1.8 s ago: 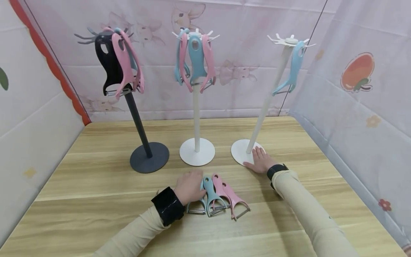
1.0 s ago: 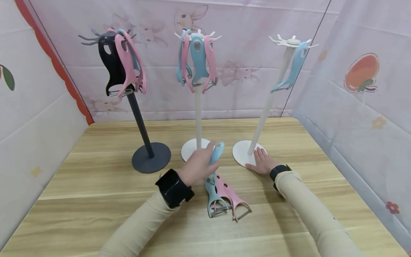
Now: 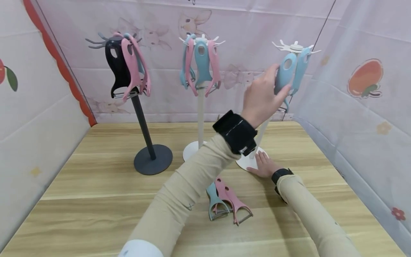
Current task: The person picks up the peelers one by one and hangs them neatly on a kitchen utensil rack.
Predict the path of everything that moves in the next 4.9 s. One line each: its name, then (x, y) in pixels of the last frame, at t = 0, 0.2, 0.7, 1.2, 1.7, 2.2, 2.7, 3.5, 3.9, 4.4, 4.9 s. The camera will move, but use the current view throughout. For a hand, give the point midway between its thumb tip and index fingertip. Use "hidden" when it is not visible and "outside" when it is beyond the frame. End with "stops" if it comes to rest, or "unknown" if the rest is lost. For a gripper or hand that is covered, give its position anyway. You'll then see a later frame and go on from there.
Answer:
light blue peeler: (284, 79) (288, 71) (291, 69) (289, 69) (286, 74) stops
pale teal peeler: (215, 201) (215, 201) (215, 201) (215, 201) (215, 201) (215, 201) (215, 201) (206, 204) (209, 199) (230, 153) (258, 96)
left hand: (282, 77) (285, 69) (287, 67) (284, 70) (271, 90) (246, 125) (220, 169) (207, 193) (206, 184) (227, 146) (256, 90)

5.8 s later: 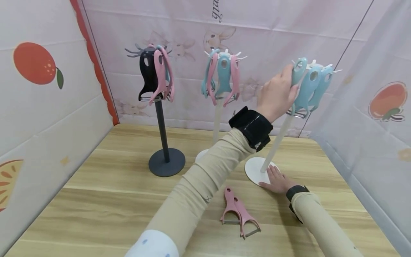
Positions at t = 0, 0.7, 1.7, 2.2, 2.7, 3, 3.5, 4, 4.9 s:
pale teal peeler: (296, 80) (292, 89) stops
pink peeler: (230, 206) (230, 206) (230, 206) (231, 209) (231, 208) (228, 204) (246, 170) (266, 122) (292, 68)
left hand: (292, 77) (279, 92) (240, 179) (234, 196) (231, 194) (228, 188) (252, 159) (266, 111) (293, 60)

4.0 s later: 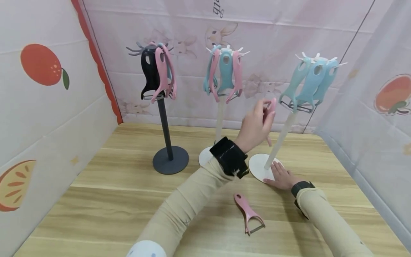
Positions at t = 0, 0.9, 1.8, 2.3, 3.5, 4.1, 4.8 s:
pink peeler: (270, 119) (296, 63) (289, 77) stops
pink peeler: (249, 213) (249, 213) (249, 213) (249, 213) (251, 216) (243, 206) (266, 113)
left hand: (269, 107) (297, 54) (273, 94) (252, 148) (246, 206) (244, 196) (267, 111)

